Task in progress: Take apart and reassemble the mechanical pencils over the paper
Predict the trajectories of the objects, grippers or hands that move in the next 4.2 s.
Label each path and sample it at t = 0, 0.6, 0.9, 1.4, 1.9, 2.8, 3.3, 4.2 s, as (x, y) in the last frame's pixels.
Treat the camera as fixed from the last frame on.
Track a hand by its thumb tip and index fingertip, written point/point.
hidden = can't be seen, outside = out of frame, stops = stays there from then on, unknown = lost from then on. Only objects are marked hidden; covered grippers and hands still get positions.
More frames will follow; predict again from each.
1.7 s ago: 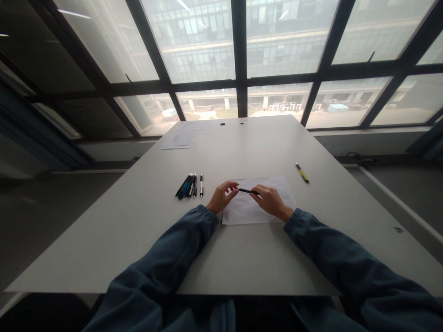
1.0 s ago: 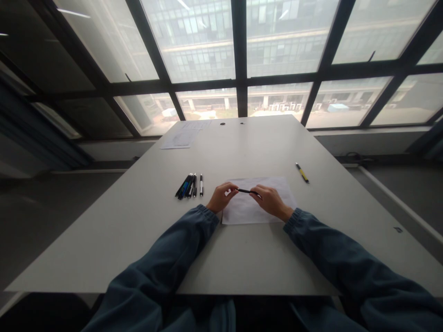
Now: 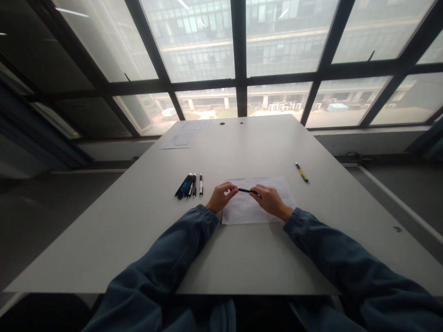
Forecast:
right hand: (251, 194)/(250, 193) (251, 195)/(249, 189) (252, 194)/(252, 193) (251, 193)/(252, 194) (251, 194)/(251, 195) (255, 186)/(255, 184) (260, 182)/(255, 182) (266, 177)/(263, 181)

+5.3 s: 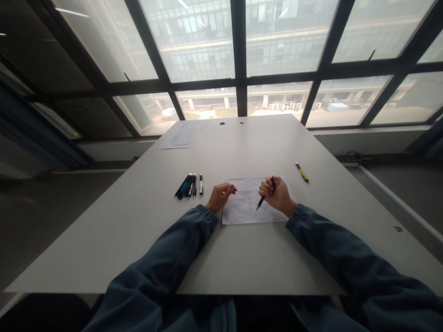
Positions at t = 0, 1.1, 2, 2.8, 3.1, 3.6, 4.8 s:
black mechanical pencil: (265, 194) (268, 184) (268, 186) (268, 185) (267, 186) (271, 184) (254, 190)
left hand: (235, 185)/(236, 193) (238, 190)/(240, 190) (242, 199)/(243, 193) (242, 197)/(243, 193) (242, 197)/(243, 193) (241, 196)/(243, 193) (244, 200)/(249, 193)
right hand: (270, 177)/(274, 185) (262, 179)/(263, 181) (255, 186)/(260, 190) (256, 188)/(261, 191) (256, 189)/(260, 191) (256, 183)/(259, 186) (253, 187)/(255, 187)

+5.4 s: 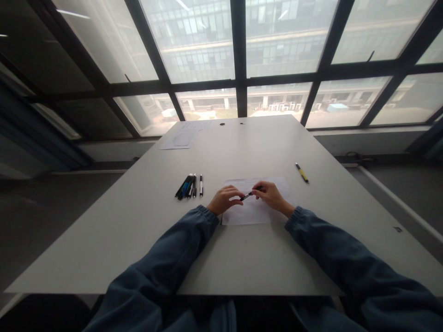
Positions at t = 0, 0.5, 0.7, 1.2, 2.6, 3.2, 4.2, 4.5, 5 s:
black mechanical pencil: (253, 192) (253, 190) (254, 187) (255, 184) (283, 166) (297, 171) stops
left hand: (244, 205)/(246, 197) (244, 201)/(244, 196) (241, 196)/(243, 191) (241, 195)/(240, 193) (241, 198)/(243, 199) stops
right hand: (252, 191)/(253, 190) (254, 188)/(254, 186) (256, 188)/(252, 181) (255, 186)/(253, 187) (283, 167)/(284, 167) (298, 171)/(302, 171) stops

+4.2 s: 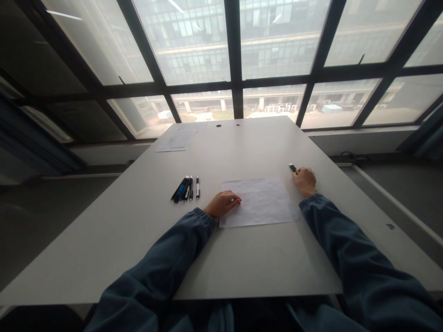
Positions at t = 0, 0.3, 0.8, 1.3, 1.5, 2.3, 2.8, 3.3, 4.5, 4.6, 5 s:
white mechanical pencil with black grip: (197, 188) (197, 188) (197, 188) (197, 188) (197, 188) (197, 188) (197, 188) (197, 188) (195, 186) (196, 185) (218, 183)
left hand: (239, 201)/(241, 203) (240, 200)/(241, 203) (240, 200)/(241, 203) (233, 192)/(237, 188) (231, 192)/(235, 184) (233, 195)/(234, 187) (232, 195)/(234, 186) (201, 181)/(200, 175) (200, 184)/(197, 187) (203, 181)/(201, 184) (227, 182)/(227, 185)
right hand: (295, 172)/(298, 172) (295, 173)/(298, 173) (293, 173)/(298, 172) (287, 167)/(285, 162) (270, 176)/(266, 171) (261, 192)/(255, 183) (260, 192)/(256, 184) (262, 188)/(258, 183) (263, 187)/(259, 184) (264, 186)/(259, 183) (249, 187)/(245, 188)

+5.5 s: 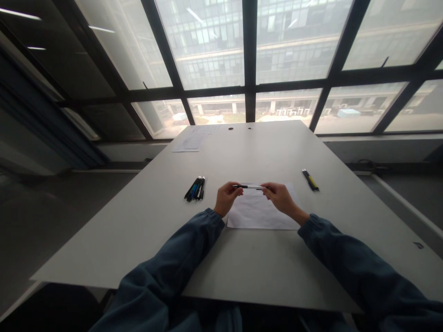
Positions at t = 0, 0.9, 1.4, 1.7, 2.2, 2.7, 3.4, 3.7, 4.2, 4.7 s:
white mechanical pencil with black grip: (249, 187) (255, 185) stops
right hand: (262, 189)/(259, 188) (271, 185)/(271, 185) stops

